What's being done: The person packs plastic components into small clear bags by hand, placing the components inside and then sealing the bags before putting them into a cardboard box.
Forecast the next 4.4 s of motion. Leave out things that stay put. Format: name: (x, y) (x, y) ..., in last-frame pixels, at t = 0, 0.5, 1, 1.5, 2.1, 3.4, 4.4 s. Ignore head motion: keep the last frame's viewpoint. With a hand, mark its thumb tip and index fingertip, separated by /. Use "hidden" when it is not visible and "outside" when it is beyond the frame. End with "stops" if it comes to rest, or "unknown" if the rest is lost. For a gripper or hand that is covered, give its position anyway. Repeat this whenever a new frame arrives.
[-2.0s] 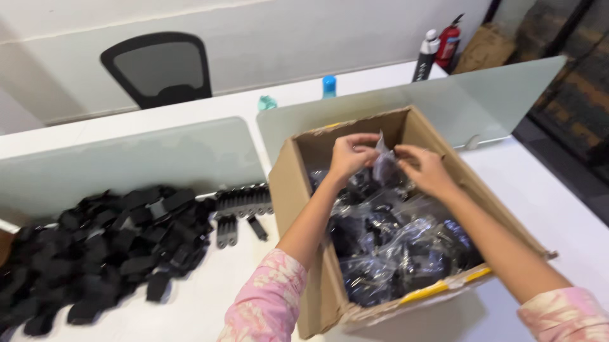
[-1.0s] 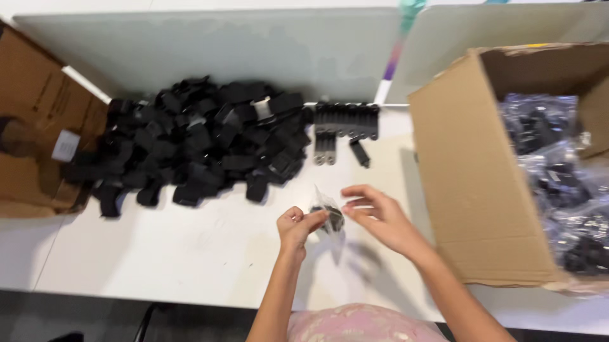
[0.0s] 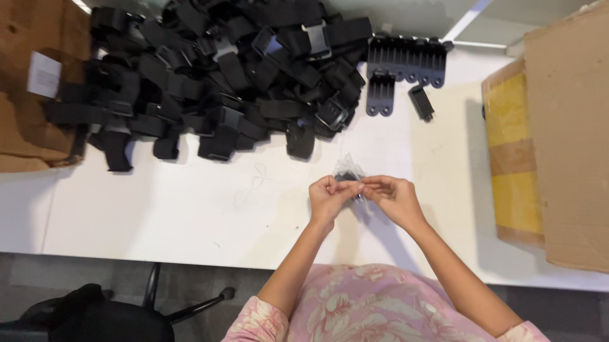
small clear zip bag: (350, 181) (356, 179) (363, 178) (351, 180) (354, 185) (379, 185) (360, 168)
black strap mount: (348, 181) (354, 178) (361, 178) (351, 182) (352, 185) (379, 187) (360, 163)
left hand: (356, 186)/(335, 191) (365, 189)/(350, 194) (350, 185)/(342, 187) (339, 185)/(331, 190) (330, 182)/(331, 178) (298, 153)/(322, 157) (340, 170)/(333, 172)
right hand: (365, 190)/(363, 181) (370, 190)/(385, 172) (387, 174)/(396, 173) (382, 185)/(374, 178) (351, 203)/(364, 176) (404, 203)/(380, 173) (364, 190)/(368, 186)

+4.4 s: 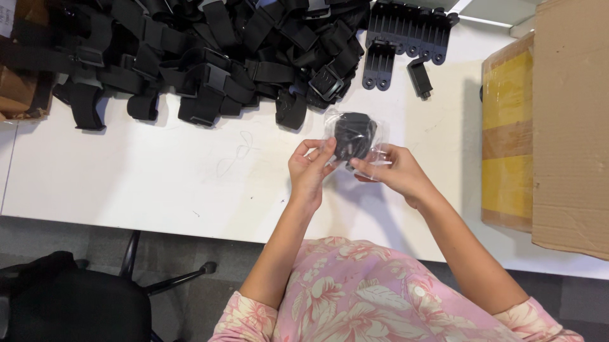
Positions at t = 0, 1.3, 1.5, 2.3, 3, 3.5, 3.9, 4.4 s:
small clear zip bag: (353, 141) (333, 142) (328, 150) (335, 162) (326, 140) (320, 131) stops
black strap mount: (353, 136) (329, 145) (321, 153) (339, 167) (360, 145) (338, 150) (345, 163) (347, 164)
black thumb screw: (351, 166) (364, 155) (395, 143) (377, 170) (401, 166) (382, 156) (363, 146) (367, 146)
left hand: (332, 142)/(324, 145) (298, 139)/(323, 134) (293, 137)/(319, 136) (315, 145)/(322, 149) (344, 149)/(307, 125) (339, 145)/(332, 127) (349, 155)/(352, 137) (354, 157)/(356, 140)
right hand: (356, 164)/(360, 161) (363, 164)/(368, 159) (391, 148)/(384, 149) (357, 174)/(378, 175) (372, 157)/(393, 172) (387, 147)/(385, 162) (366, 158)/(360, 139) (378, 156)/(371, 131)

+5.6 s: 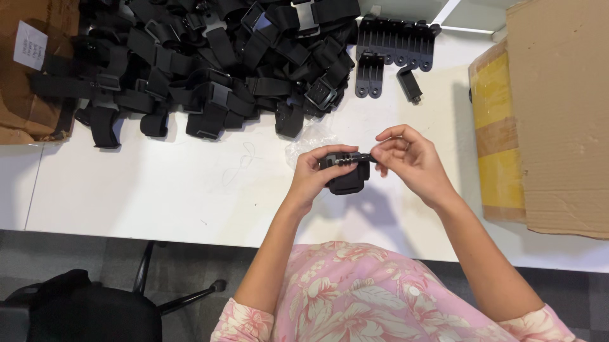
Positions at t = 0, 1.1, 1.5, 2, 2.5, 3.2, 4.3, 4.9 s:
black strap mount: (344, 173) (345, 173) (346, 172) (349, 176) (348, 178) (348, 179) (357, 179) (353, 175)
black thumb screw: (364, 158) (365, 156) (364, 155) (369, 159) (365, 162) (366, 166) (379, 182) (374, 180)
left hand: (353, 169)/(355, 151) (352, 169)/(354, 149) (352, 167)/(354, 148) (355, 170)/(358, 153) (356, 172)/(357, 155) (357, 174)/(359, 158) (357, 186)/(371, 169) (353, 179)/(368, 165)
right hand: (380, 153)/(380, 143) (373, 142)/(369, 164) (382, 147)/(377, 144) (363, 162)/(371, 159) (370, 153)/(377, 158) (375, 156)/(378, 162) (378, 169)/(388, 191) (375, 164)/(386, 190)

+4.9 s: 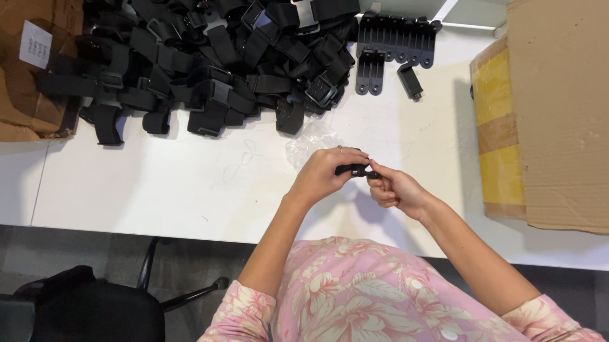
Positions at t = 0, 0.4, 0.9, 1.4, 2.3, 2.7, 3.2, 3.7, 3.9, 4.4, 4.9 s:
small clear zip bag: (310, 146) (310, 146) (310, 146) (327, 150) (351, 180) (350, 181) (361, 176) (364, 177) (367, 175) (370, 161) (366, 171)
black strap mount: (351, 170) (364, 170) (373, 171) (380, 168) (367, 148) (359, 161) (361, 163) (359, 168) (356, 166) (353, 158) (349, 161)
black thumb screw: (373, 175) (383, 176) (392, 183) (395, 183) (379, 166) hidden hidden hidden hidden hidden hidden
left hand: (352, 174)/(366, 159) (359, 177)/(377, 156) (352, 166)/(368, 155) (339, 126)/(316, 116) (336, 176)/(343, 143) (336, 174)/(338, 138) (342, 183)/(346, 149) (351, 181)/(353, 144) (349, 178)/(353, 143) (353, 170)/(352, 136) (320, 167)/(326, 148)
right hand: (374, 159)/(384, 185) (386, 147)/(371, 162) (384, 159)/(378, 162) (393, 158)/(386, 166) (376, 139)/(371, 129) (355, 168)/(357, 147) (359, 175)/(357, 150) (358, 187)/(355, 155) (364, 177)/(360, 150) (355, 172)/(359, 157) (372, 157)/(347, 145)

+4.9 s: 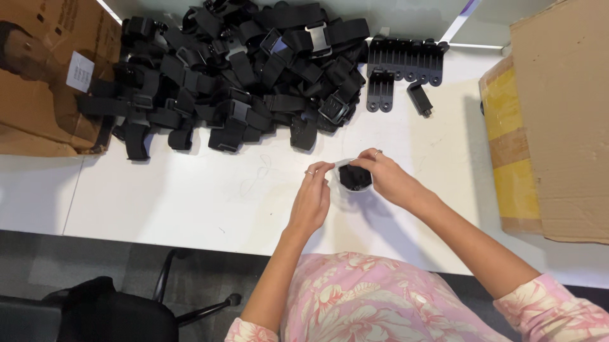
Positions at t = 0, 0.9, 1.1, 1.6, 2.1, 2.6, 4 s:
left hand: (326, 184)/(331, 166) (324, 177)/(322, 160) (324, 176)/(319, 164) (327, 181)/(324, 174) (323, 178)/(319, 178) (330, 178)/(327, 177) (336, 174)/(333, 163)
right hand: (377, 173)/(352, 162) (384, 168)/(378, 163) (380, 164)/(380, 156) (379, 162)/(379, 160) (378, 164)/(380, 161) (373, 168)/(374, 165) (362, 172)/(364, 166)

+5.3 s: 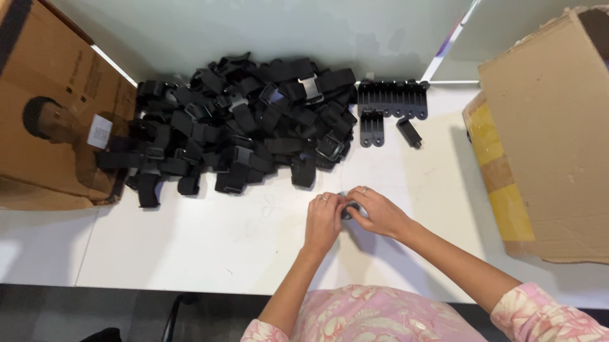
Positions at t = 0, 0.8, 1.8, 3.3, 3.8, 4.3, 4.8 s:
small clear zip bag: (347, 208) (339, 195) (185, 74) (306, 54) hidden hidden hidden
black strap mount: (347, 209) (339, 195) (188, 82) (302, 66) hidden hidden hidden
left hand: (342, 204)/(341, 202) (326, 189)/(311, 189) (191, 82)/(159, 95) outside outside outside outside
right hand: (350, 209)/(349, 203) (352, 184)/(337, 183) (312, 132)/(310, 97) (600, 162)/outside outside outside outside

